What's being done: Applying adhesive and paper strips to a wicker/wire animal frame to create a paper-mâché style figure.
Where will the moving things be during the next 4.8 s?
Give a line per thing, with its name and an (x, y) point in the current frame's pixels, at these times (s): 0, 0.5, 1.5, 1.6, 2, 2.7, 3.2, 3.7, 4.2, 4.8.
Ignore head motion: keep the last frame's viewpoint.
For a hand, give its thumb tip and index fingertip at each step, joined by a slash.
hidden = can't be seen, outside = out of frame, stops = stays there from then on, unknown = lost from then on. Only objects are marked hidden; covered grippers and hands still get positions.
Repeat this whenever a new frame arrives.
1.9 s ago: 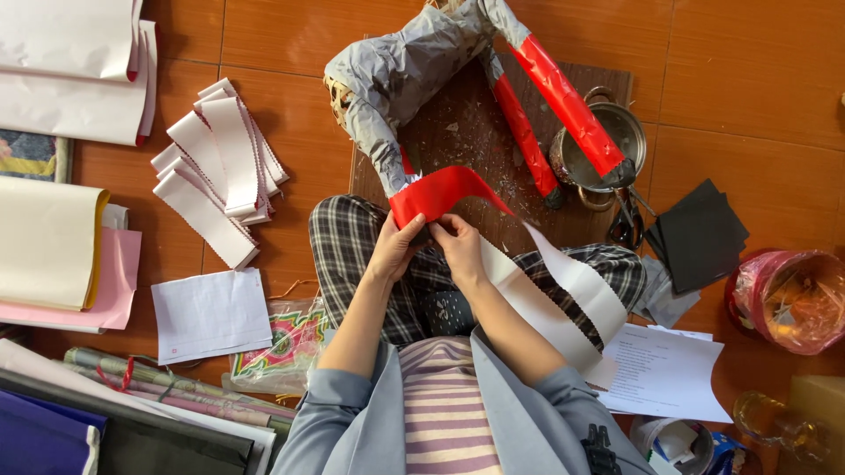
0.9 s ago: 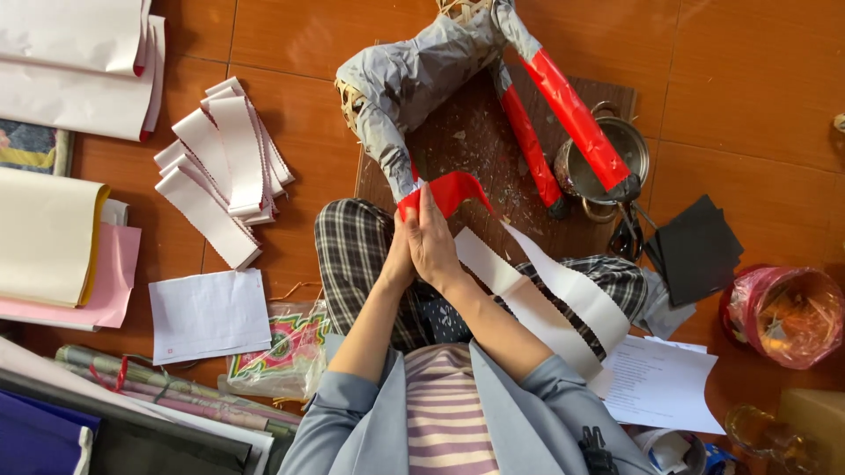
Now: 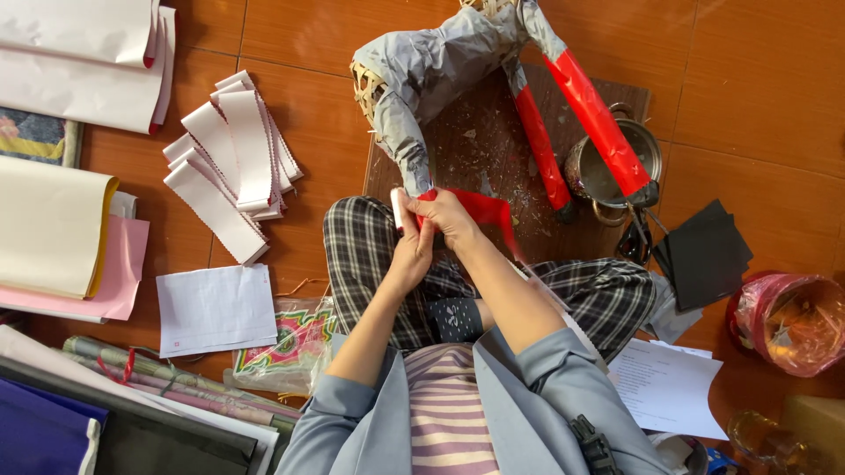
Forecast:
wicker horse frame with red legs: (445, 63) (430, 70) (433, 85) (438, 81) (436, 81) (424, 69) (416, 79) (408, 69) (442, 65) (416, 74)
long red paper strip with white back: (495, 214) (328, 146) (469, 181) (464, 187) (439, 211) (426, 140) (423, 187) (385, 183) (338, 128) (431, 147)
left hand: (428, 217)/(404, 196) (323, 136)/(276, 115) (432, 218)/(406, 202) (428, 217)/(411, 205) (431, 222)/(394, 195) (441, 175)/(438, 152) (419, 204)/(398, 185) (419, 202)/(393, 173) (369, 122)/(334, 91) (413, 174)/(405, 153)
right hand: (405, 197)/(405, 197) (389, 217)/(420, 166) (434, 209)/(433, 199) (402, 208)/(426, 201) (402, 202)/(401, 204) (419, 202)/(419, 182) (431, 190)/(426, 188) (392, 157)/(384, 172) (402, 179)/(410, 146) (442, 138)/(443, 128)

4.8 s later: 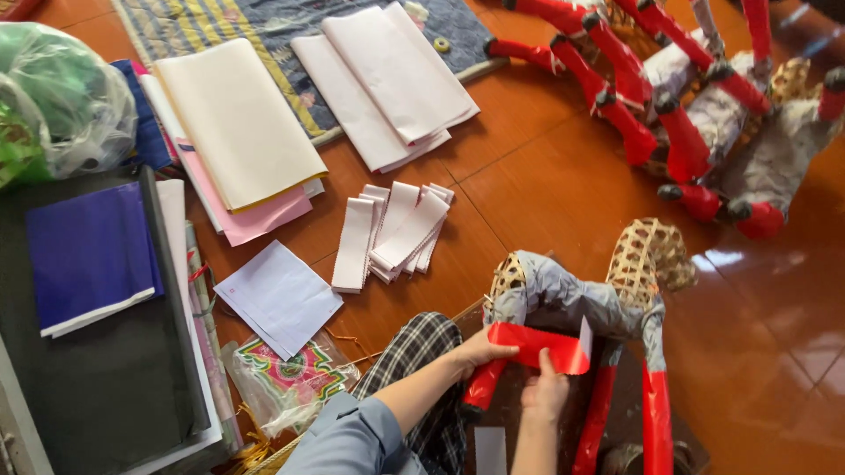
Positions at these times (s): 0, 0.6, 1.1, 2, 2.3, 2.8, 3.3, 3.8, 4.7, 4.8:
wicker horse frame with red legs: (574, 301) (560, 308) (556, 311) (558, 306) (557, 301) (593, 252) (570, 202) (531, 224) (540, 212) (504, 227)
long red paper strip with white back: (539, 347) (523, 349) (468, 307) (494, 301) (490, 331) (506, 295) (471, 292) (453, 290) (443, 311) (444, 312)
left hand: (520, 350)/(521, 333) (510, 358)/(480, 309) (495, 323)/(471, 286) (504, 299)/(505, 288) (506, 291)/(503, 285) (489, 339)/(499, 314) (454, 366)/(457, 298) (435, 331)/(427, 283) (542, 250)/(554, 208) (497, 347)/(524, 349)
right hand: (549, 349)/(553, 344) (513, 360)/(522, 348) (512, 313)/(489, 307) (512, 329)/(480, 334) (483, 344)/(492, 341) (557, 346)/(547, 318) (516, 430)/(538, 362) (492, 401)/(516, 348) (527, 403)/(543, 372) (531, 428)/(549, 408)

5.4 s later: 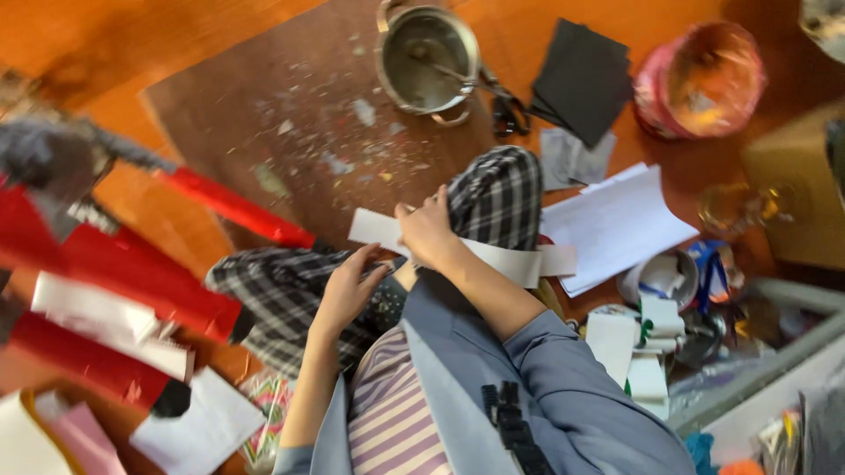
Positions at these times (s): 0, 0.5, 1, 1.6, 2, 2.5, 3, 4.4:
white-backed red paper strip: (475, 257) (471, 246) (427, 245) (477, 237) (453, 233) (368, 256) (320, 227) (359, 177)
metal tongs with glue swab: (459, 77) (459, 77) (459, 77) (459, 77) (459, 77) (459, 77) (459, 77) (471, 97)
left hand: (385, 268)/(377, 245) (370, 249)/(369, 223) (367, 239)/(364, 203) (386, 239)/(380, 238) (376, 248)/(382, 242) (333, 216)/(345, 207) (312, 227)/(327, 213) (367, 227)/(352, 217)
right hand: (404, 237)/(401, 207) (392, 251)/(383, 225) (409, 233)/(407, 231) (383, 232)/(391, 236) (373, 226)/(384, 228) (340, 183)/(341, 180) outside (490, 150)/(495, 108)

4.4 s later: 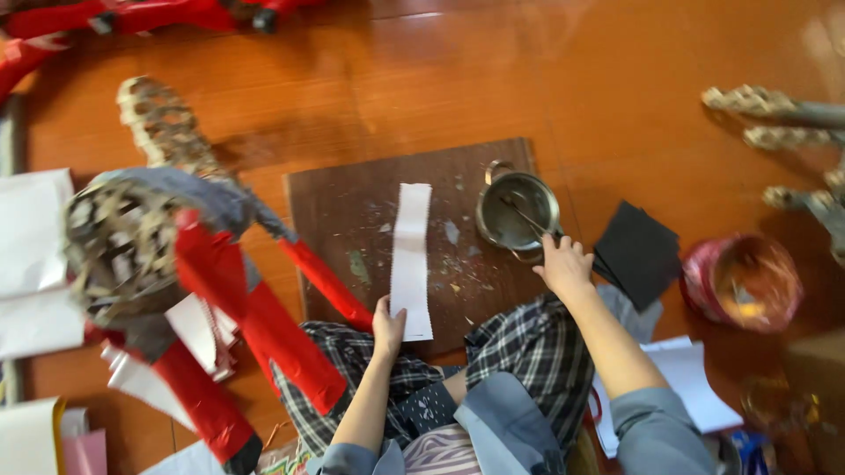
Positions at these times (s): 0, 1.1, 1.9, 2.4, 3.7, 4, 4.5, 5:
white-backed red paper strip: (411, 261) (421, 261) (417, 260) (416, 257) (409, 247) (421, 265) (459, 249) (462, 202)
metal tongs with glue swab: (535, 224) (463, 267) (438, 309) (423, 202) (438, 257) (455, 261) (495, 241) (511, 227)
left hand: (404, 307)/(393, 294) (422, 310)/(414, 302) (420, 315)/(421, 305) (418, 312)/(419, 302) (412, 287)/(425, 281) (395, 256)/(413, 251) (442, 219)/(448, 204) (452, 195)/(456, 177)
right hand: (536, 267)/(546, 233) (479, 297)/(479, 281) (458, 332)/(459, 318) (449, 242)/(442, 215) (440, 292)/(446, 279) (452, 308)/(458, 301) (490, 291)/(493, 282) (510, 274)/(514, 264)

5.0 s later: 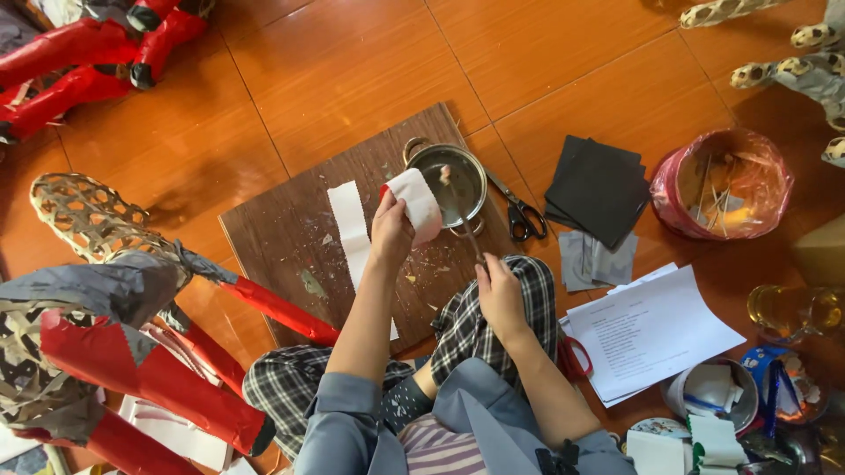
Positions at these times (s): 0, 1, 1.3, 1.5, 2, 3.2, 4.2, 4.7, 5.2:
wicker horse frame with red legs: (92, 317) (92, 317) (92, 317) (92, 317) (92, 317) (92, 317) (92, 317) (113, 287) (136, 285)
long red paper strip with white back: (119, 442) (119, 442) (119, 442) (119, 442) (119, 442) (119, 442) (174, 422) (198, 413) (217, 406)
white-backed red paper strip: (417, 202) (367, 229) (274, 315) (259, 418) (263, 321) (193, 321) (169, 320) (166, 308) (183, 315)
metal tongs with glue swab: (463, 219) (483, 243) stops
left hand: (403, 198)/(404, 178) (288, 294)/(280, 246) outside/(69, 426) outside (225, 406)/(221, 393) (90, 463)/(103, 460) (139, 436)/(110, 424) (85, 399)/(85, 389) (96, 379)/(99, 371)
right hand: (478, 266)/(482, 254) (418, 301)/(408, 280) (363, 354)/(358, 345) (322, 453)/(314, 447) (180, 446)/(184, 432) (114, 385)/(127, 379) (75, 408)/(96, 399) (138, 389)/(108, 374) (138, 392)/(101, 368)

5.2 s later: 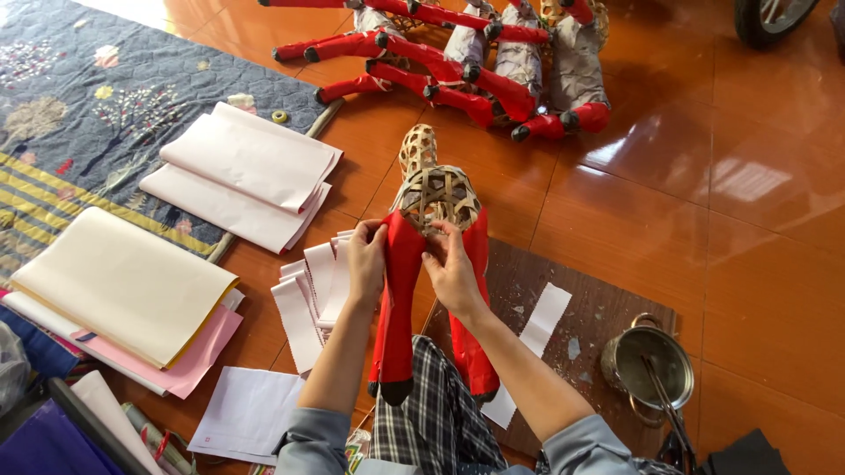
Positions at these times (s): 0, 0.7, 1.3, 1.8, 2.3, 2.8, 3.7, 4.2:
long red paper strip with white back: (397, 310) (399, 313) (408, 311) (406, 315) (407, 305) (401, 291) (390, 300) (390, 300)
white-backed red paper strip: (531, 346) (531, 346) (531, 346) (531, 346) (531, 346) (531, 346) (546, 363) (549, 368)
metal tongs with glue swab: (665, 402) (665, 402) (665, 402) (665, 402) (665, 402) (665, 402) (686, 398) (652, 402)
left hand: (384, 226)/(387, 223) (395, 229)/(394, 220) (409, 205)/(410, 226) (404, 246)/(398, 217) (391, 241)/(397, 218) (408, 340)/(388, 295) (510, 424)/(500, 397) (512, 421)/(504, 402)
right hand: (423, 253)/(431, 223) (427, 250)/(436, 224) (427, 247)/(435, 220) (432, 236)/(438, 220) (436, 239)/(445, 217) (459, 369)/(481, 323) (677, 440)/(682, 406) (653, 434)/(642, 427)

